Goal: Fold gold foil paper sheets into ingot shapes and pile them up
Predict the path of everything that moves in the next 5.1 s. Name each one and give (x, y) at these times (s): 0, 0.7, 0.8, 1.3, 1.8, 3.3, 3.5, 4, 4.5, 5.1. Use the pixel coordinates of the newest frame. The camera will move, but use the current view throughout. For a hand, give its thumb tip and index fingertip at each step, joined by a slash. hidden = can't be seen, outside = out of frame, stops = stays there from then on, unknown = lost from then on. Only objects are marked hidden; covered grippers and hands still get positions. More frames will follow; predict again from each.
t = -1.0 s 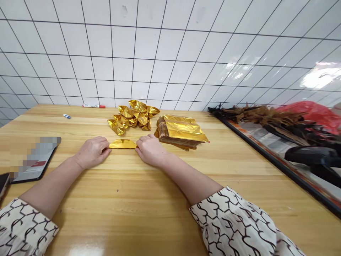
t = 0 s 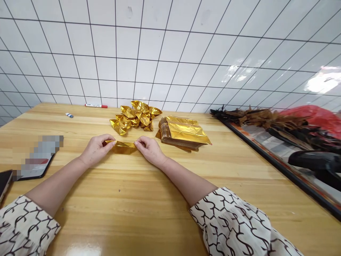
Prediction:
left hand: (114, 142)/(114, 144) (124, 154)/(126, 152) (124, 154)/(127, 152) (125, 153)/(127, 151) (119, 151)/(119, 151) (112, 143)/(110, 146) (113, 143)/(113, 144) (114, 141)/(114, 144) (120, 144)/(120, 148) (122, 147)/(121, 151)
right hand: (134, 142)/(135, 147) (130, 147)/(128, 145) (126, 149)/(125, 146) (124, 152)/(125, 147) (129, 149)/(132, 151) (137, 147)/(140, 149) (138, 147)/(139, 149) (136, 142)/(138, 145) (129, 145)/(129, 145) (127, 147)/(129, 151)

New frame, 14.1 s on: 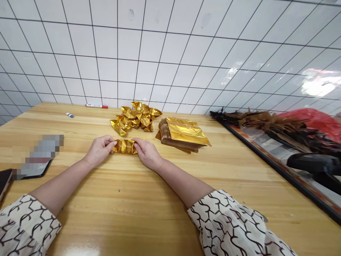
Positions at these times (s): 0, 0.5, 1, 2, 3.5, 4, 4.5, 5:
gold foil paper sheet: (125, 146) (125, 146) (125, 146) (125, 147) (124, 143) (124, 140) (139, 113) (134, 111)
left hand: (120, 142)/(115, 146) (120, 142)/(115, 146) (120, 142)/(115, 146) (121, 142)/(117, 145) (118, 139)/(114, 143) (118, 136)/(113, 141) (114, 132)/(112, 140) (114, 134)/(114, 139)
right hand: (133, 143)/(128, 141) (133, 144)/(128, 141) (134, 144)/(128, 141) (134, 143)/(128, 140) (135, 141)/(131, 137) (135, 144)/(130, 143) (146, 123)/(144, 121) (142, 118)/(143, 109)

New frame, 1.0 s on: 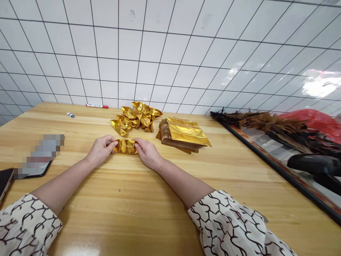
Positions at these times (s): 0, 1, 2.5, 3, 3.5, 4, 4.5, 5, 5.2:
gold foil paper sheet: (126, 146) (126, 147) (125, 143) (124, 140) (140, 113) (135, 112) stops
left hand: (121, 142)/(116, 146) (121, 142)/(117, 145) (119, 139)/(114, 143) (119, 136)/(114, 141) (115, 132)/(113, 140) stops
right hand: (134, 144)/(129, 141) (134, 143)/(129, 140) (136, 141)/(131, 137) (136, 144)/(131, 143) (147, 123)/(145, 121) (142, 118)/(143, 109) (170, 139)/(174, 138) (174, 137)/(174, 141) (173, 135)/(175, 142)

